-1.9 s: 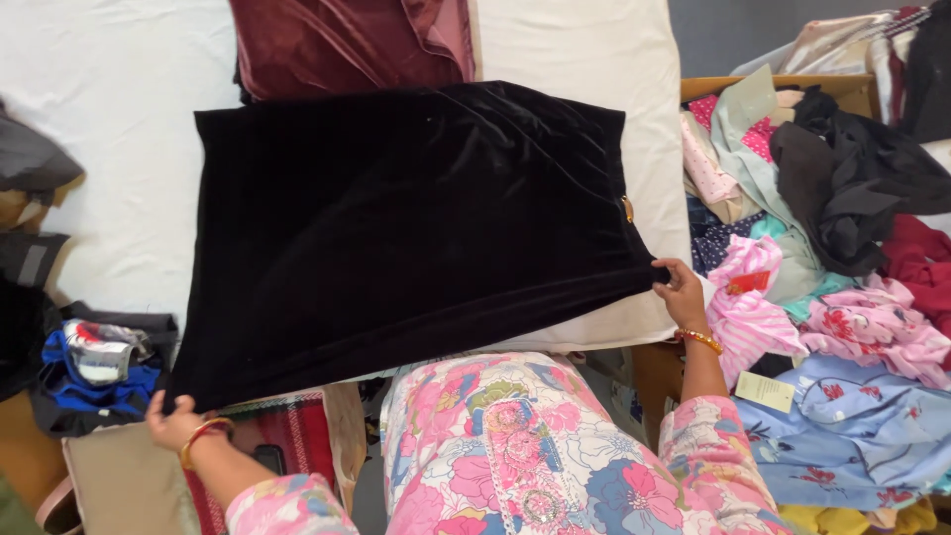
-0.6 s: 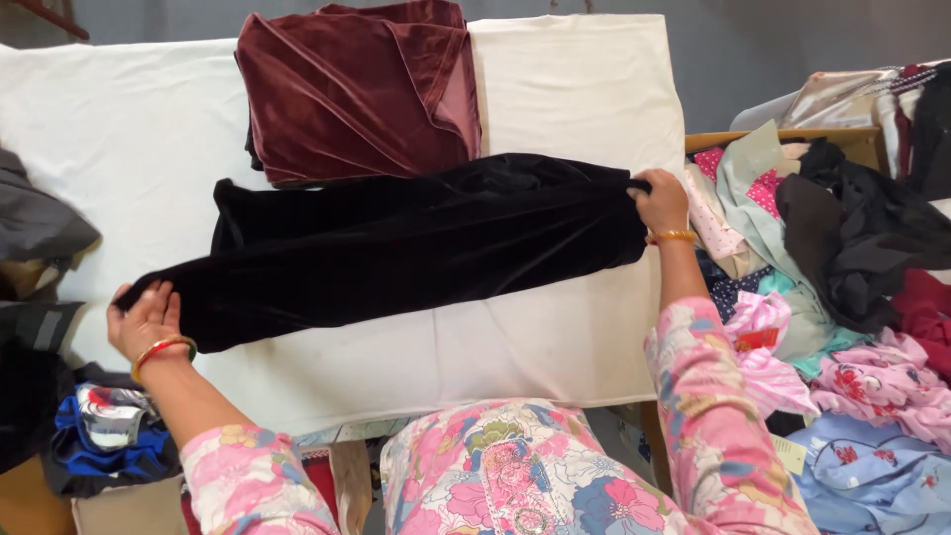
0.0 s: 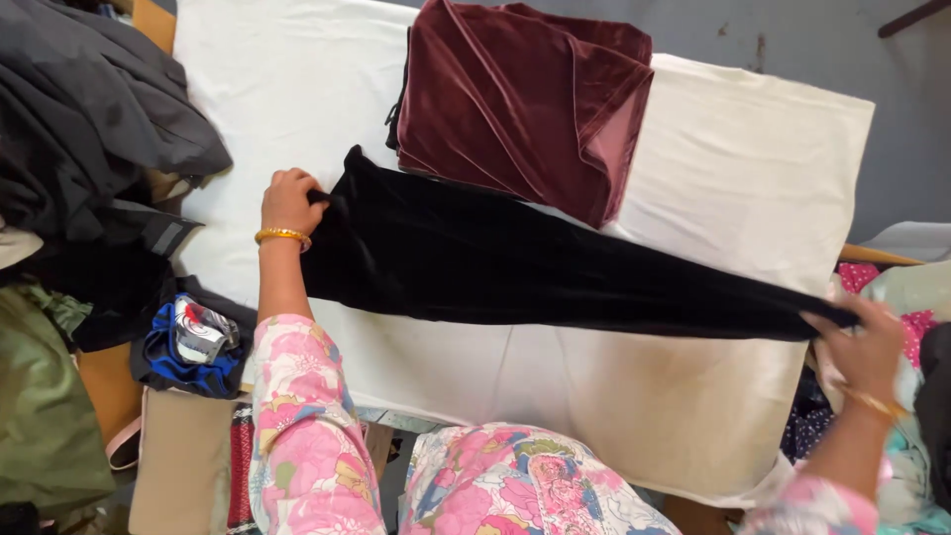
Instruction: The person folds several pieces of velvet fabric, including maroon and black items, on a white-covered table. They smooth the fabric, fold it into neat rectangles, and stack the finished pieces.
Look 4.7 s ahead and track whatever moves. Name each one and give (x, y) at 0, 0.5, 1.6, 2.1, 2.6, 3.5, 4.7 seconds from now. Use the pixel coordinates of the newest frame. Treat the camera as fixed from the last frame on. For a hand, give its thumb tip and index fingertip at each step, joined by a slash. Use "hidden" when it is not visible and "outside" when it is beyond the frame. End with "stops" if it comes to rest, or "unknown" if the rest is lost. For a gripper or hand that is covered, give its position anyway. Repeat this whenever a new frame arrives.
black velvet skirt: (520, 265) (579, 289) (574, 279) (551, 283) (558, 287) (549, 292) (559, 290)
left hand: (324, 200)/(317, 193) (396, 197)/(397, 187) (238, 269)/(247, 270) (318, 312)/(305, 312) (323, 293)/(315, 286) (515, 338)/(517, 323) (506, 347)/(512, 343)
right hand: (809, 319)/(832, 310) (861, 376)/(878, 370) outside/(947, 366) (750, 378)/(784, 375) (780, 361)/(811, 362) (699, 368)/(695, 355) (791, 386)/(789, 377)

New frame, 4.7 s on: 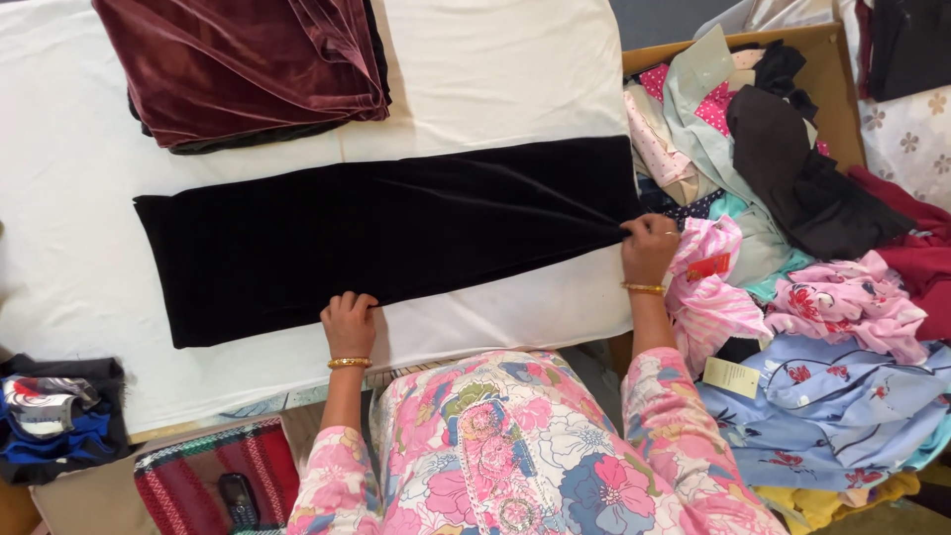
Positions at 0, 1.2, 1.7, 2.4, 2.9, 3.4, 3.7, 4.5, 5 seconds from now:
black velvet skirt: (389, 235) (420, 243) (414, 245) (392, 259) (323, 278) (322, 277) (322, 284) (308, 288) (330, 279)
left hand: (369, 308)/(371, 303) (205, 355)/(194, 366) (187, 331)/(186, 330) (212, 343)/(171, 353) (396, 243)/(415, 236) (436, 262)/(414, 223) (437, 265)/(405, 222) (450, 265)/(424, 231) (514, 265)/(518, 217)
right hand: (631, 233)/(625, 226) (622, 215)/(656, 199) (642, 216)/(668, 220) (624, 223)/(634, 219) (463, 281)/(474, 246) (483, 279)/(487, 259) (489, 278)/(492, 258) (460, 348)/(446, 345) (484, 273)/(488, 249)

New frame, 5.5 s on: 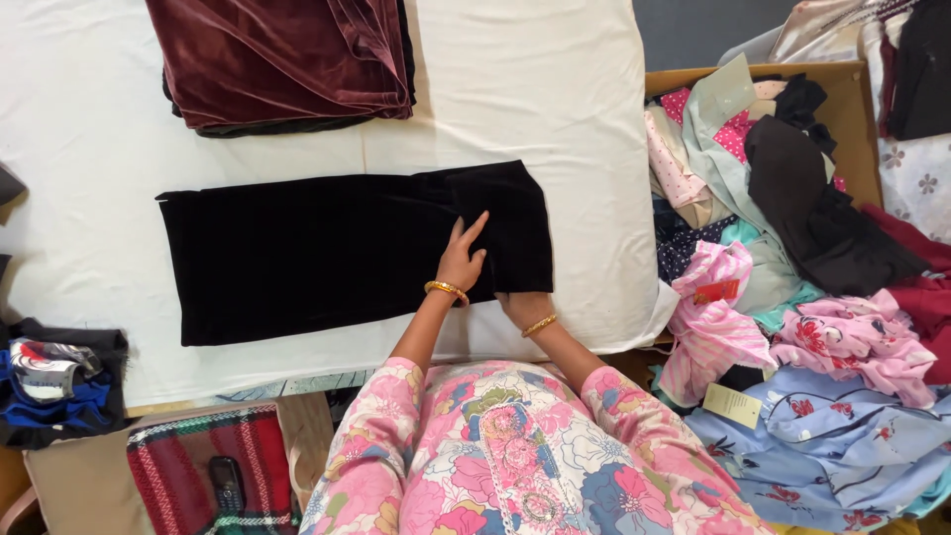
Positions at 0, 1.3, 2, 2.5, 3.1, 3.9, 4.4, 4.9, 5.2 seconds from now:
black velvet skirt: (360, 253) (351, 256) (343, 254) (322, 248) (327, 251) (260, 266) (305, 260) (288, 265) (281, 232)
left hand: (483, 252)/(484, 211) (458, 259)/(458, 224) (445, 261)/(454, 243) (381, 268)/(377, 259) (387, 278)/(372, 262) (231, 308)/(192, 300) (223, 297)/(229, 289) (194, 279)/(208, 266) (173, 258)/(196, 232)
right hand: (497, 293)/(505, 273) (543, 202)/(540, 185) (463, 266)/(480, 229) (391, 245)/(377, 232) (357, 189)/(348, 185) (194, 223)/(149, 187) (393, 284)/(410, 260) (374, 274)/(373, 265) (398, 227)/(396, 202)

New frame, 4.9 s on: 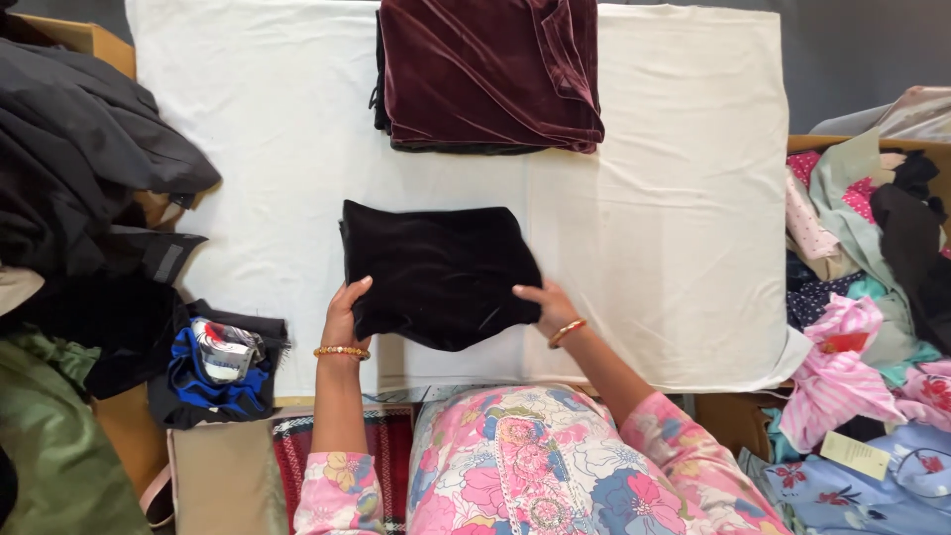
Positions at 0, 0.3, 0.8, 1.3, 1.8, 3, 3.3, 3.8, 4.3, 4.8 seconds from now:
black velvet skirt: (440, 273) (477, 236) (486, 270) stops
left hand: (367, 278)/(372, 268) (382, 252)/(391, 231) (424, 310)/(418, 302) (484, 291)/(471, 259) (481, 292)/(468, 262) (439, 227)/(435, 220) (466, 220)/(454, 200) (493, 239)/(480, 215) stops
right hand: (518, 289)/(512, 281) (592, 239)/(584, 216) (573, 302)/(582, 285) (515, 224)/(482, 194) (519, 236)/(486, 218) (560, 221)/(543, 197) (546, 176)/(539, 160) (575, 60)/(598, 28) (578, 41)/(593, 15) outside

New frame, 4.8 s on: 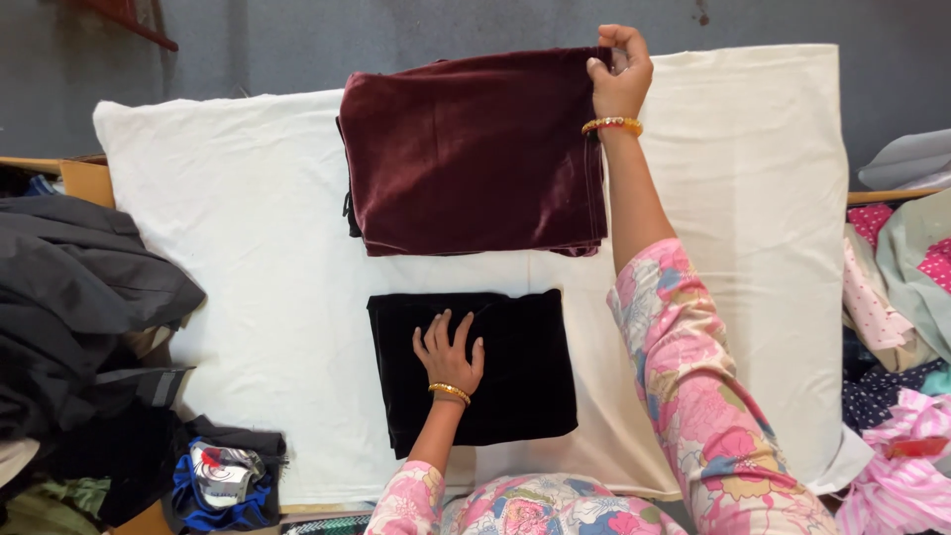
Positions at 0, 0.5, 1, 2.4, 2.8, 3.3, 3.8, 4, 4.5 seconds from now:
black velvet skirt: (474, 369) (474, 369) (474, 369) (471, 169) (483, 193) (462, 214) stops
maroon velvet garment: (473, 153) (480, 292) stops
blue and black garment with silver print: (223, 479) (223, 479) (223, 479) (223, 479) (223, 479) (223, 479) (223, 479) (223, 479) (208, 516)
left hand: (479, 338)/(469, 313) (477, 338)/(467, 314) (461, 347)/(446, 323) (382, 187)/(360, 163) (446, 189)/(425, 150) (468, 193)/(443, 144) (344, 302)/(308, 277) (346, 413)/(307, 396) (238, 510)/outside
right hand: (590, 61)/(603, 28) (560, 97)/(549, 69) (556, 289)/(560, 261) (569, 186)/(588, 160) (532, 197)/(550, 152) (517, 179)/(538, 121) (623, 278)/(656, 246) (633, 354)/(655, 323) (563, 376)/(563, 343)

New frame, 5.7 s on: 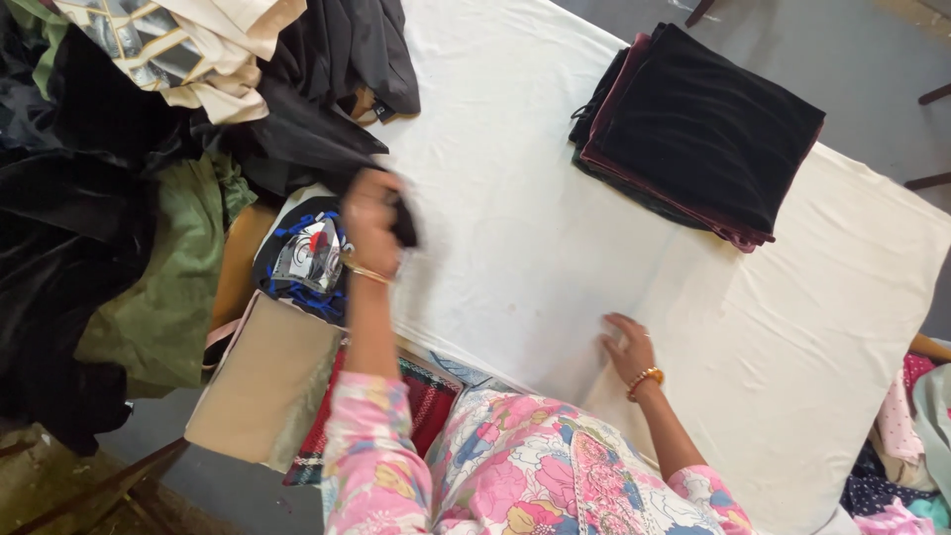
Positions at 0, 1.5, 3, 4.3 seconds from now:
long black velvet garment: (319, 163) (628, 292) (675, 315) (646, 332)
left hand: (389, 214)/(401, 192) (497, 287)/(502, 277) (516, 264)/(499, 257) (443, 228)/(440, 216)
right hand: (601, 339)/(608, 317) (652, 369)/(672, 333) (714, 302)/(721, 299) (769, 425)/(765, 392)

